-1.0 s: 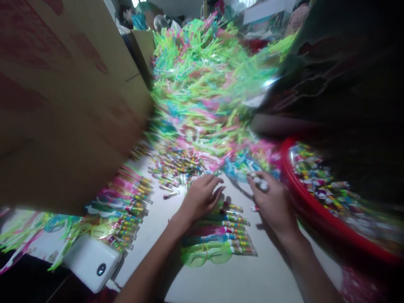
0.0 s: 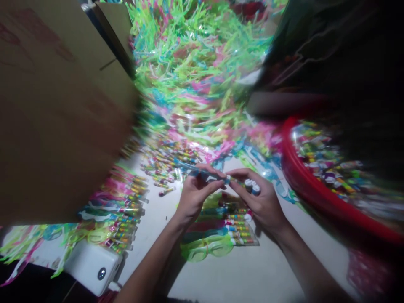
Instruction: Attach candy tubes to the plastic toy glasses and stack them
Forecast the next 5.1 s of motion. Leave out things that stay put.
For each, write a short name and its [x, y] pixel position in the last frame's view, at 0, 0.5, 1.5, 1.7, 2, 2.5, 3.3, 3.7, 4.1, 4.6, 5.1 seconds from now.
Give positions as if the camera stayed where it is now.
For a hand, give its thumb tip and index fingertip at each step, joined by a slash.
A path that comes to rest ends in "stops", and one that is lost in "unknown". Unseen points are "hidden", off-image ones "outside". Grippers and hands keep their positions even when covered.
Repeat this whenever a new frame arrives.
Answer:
blue plastic toy glasses: [202, 171] [201, 175] [206, 169] [209, 181] [203, 193] hidden hidden hidden hidden hidden hidden
stack of toy glasses with candy tubes: [215, 230] [215, 230] [215, 230] [215, 230] [215, 230] [220, 228] [224, 234] [232, 258] [237, 271] [191, 243] [95, 234]
bunch of white-capped candy tubes: [251, 185] [253, 185] [250, 181] [241, 182] [232, 189] [245, 180] [244, 179] [244, 182] stops
left hand: [222, 182]/[214, 175] [224, 184]/[215, 178] [196, 167]/[189, 162] [159, 158]/[155, 156] [184, 163]/[189, 160] [227, 265]/[223, 196] [208, 245]/[210, 220] [214, 263]/[220, 236] [228, 296]/[222, 249] [175, 260]/[180, 225] [88, 227]/[108, 205]
right hand: [230, 181]/[226, 177] [231, 181]/[231, 176] [233, 178]/[231, 176] [229, 180]/[229, 181] [224, 188]/[223, 191] [232, 175]/[230, 181] [233, 177]/[231, 184] stops

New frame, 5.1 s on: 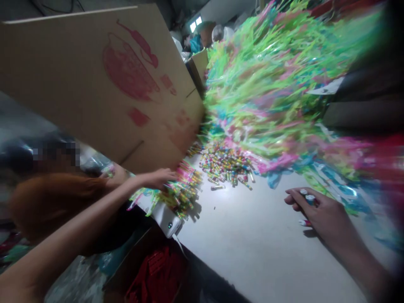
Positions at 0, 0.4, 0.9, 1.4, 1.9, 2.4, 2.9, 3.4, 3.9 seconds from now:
left hand: [168, 192]/[178, 183] [166, 186]/[176, 181] [173, 174]/[181, 167] [180, 176]/[180, 167] [184, 179]/[190, 170] [185, 174]/[193, 172] [170, 166]/[177, 169] [173, 181]/[181, 181] [173, 183]/[180, 182]

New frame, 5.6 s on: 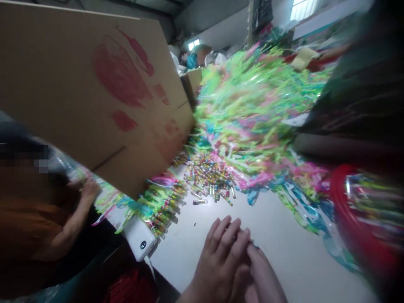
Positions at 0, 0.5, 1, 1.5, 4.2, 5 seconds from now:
bunch of white-capped candy tubes: hidden [273, 260] [287, 245] [287, 245] [287, 245] [269, 236]
left hand: [250, 274]/[249, 231] [222, 229]/[223, 205] [244, 222]/[251, 204] [239, 198]/[254, 183] [231, 248]/[231, 240] [220, 226]/[221, 217]
right hand: [234, 231]/[222, 228] [289, 240]/[264, 221] [246, 266]/[250, 226] [236, 245]/[243, 204] outside/[282, 289] [274, 243]/[273, 238]

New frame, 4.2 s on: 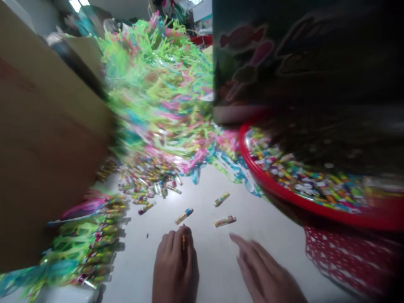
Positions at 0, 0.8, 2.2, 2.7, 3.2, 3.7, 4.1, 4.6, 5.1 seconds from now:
bunch of white-capped candy tubes: [223, 212] [208, 213] [220, 229] [209, 245] [215, 249] outside hidden hidden hidden
left hand: [188, 239]/[187, 230] [170, 226]/[170, 215] [210, 249]/[205, 225] [201, 238]/[200, 223] [219, 261]/[204, 223] outside/[198, 226] outside/[220, 239] [214, 284]/[219, 267] [204, 288]/[214, 281]
right hand: [242, 258]/[231, 243] [219, 210]/[218, 204] [223, 225]/[221, 226] [215, 237]/[210, 235] [215, 239]/[210, 243] [219, 258]/[210, 248] [215, 273]/[210, 273] [209, 292]/[216, 298] outside

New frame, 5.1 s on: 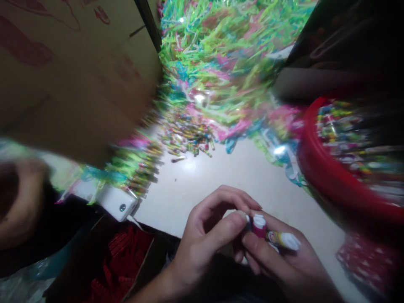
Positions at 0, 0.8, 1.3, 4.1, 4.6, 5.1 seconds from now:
bunch of white-capped candy tubes: [262, 229] [258, 221] [256, 214] [254, 191] [252, 199] [250, 206]
left hand: [245, 214]/[252, 215] [235, 204]/[247, 209] [238, 207]/[245, 202] unknown
right hand: [232, 223]/[234, 243] [229, 221]/[233, 230] [227, 213]/[233, 226] [235, 186]/[232, 186] unknown

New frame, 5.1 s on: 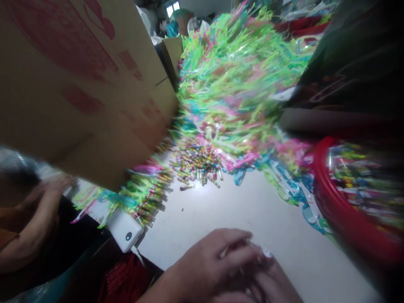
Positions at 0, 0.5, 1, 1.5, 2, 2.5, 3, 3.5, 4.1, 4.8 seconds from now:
bunch of white-capped candy tubes: [264, 253] [221, 178] [218, 179] [219, 184] [221, 193] [250, 224] [266, 237] [279, 248] stops
small handful of colorful candy tubes: hidden hidden [188, 174] [191, 178] [200, 173] [215, 210] [227, 227] [231, 225] [227, 219] [261, 227]
left hand: [249, 281]/[256, 244] [186, 189]/[187, 187] [181, 186]/[182, 184] [192, 177]/[191, 178] [203, 179]/[203, 173] [214, 221]/[218, 203] [228, 240]/[221, 214] [222, 236]/[225, 226] [215, 231]/[226, 225] [258, 248]/[253, 209]
right hand: [240, 247]/[235, 256] [231, 182]/[215, 173] [223, 179]/[212, 172] [223, 188]/[212, 175] [226, 198]/[219, 191] [239, 209]/[237, 214] [253, 227]/[249, 236] [255, 232]/[256, 251] [252, 234]/[255, 234] [264, 244]/[258, 222]

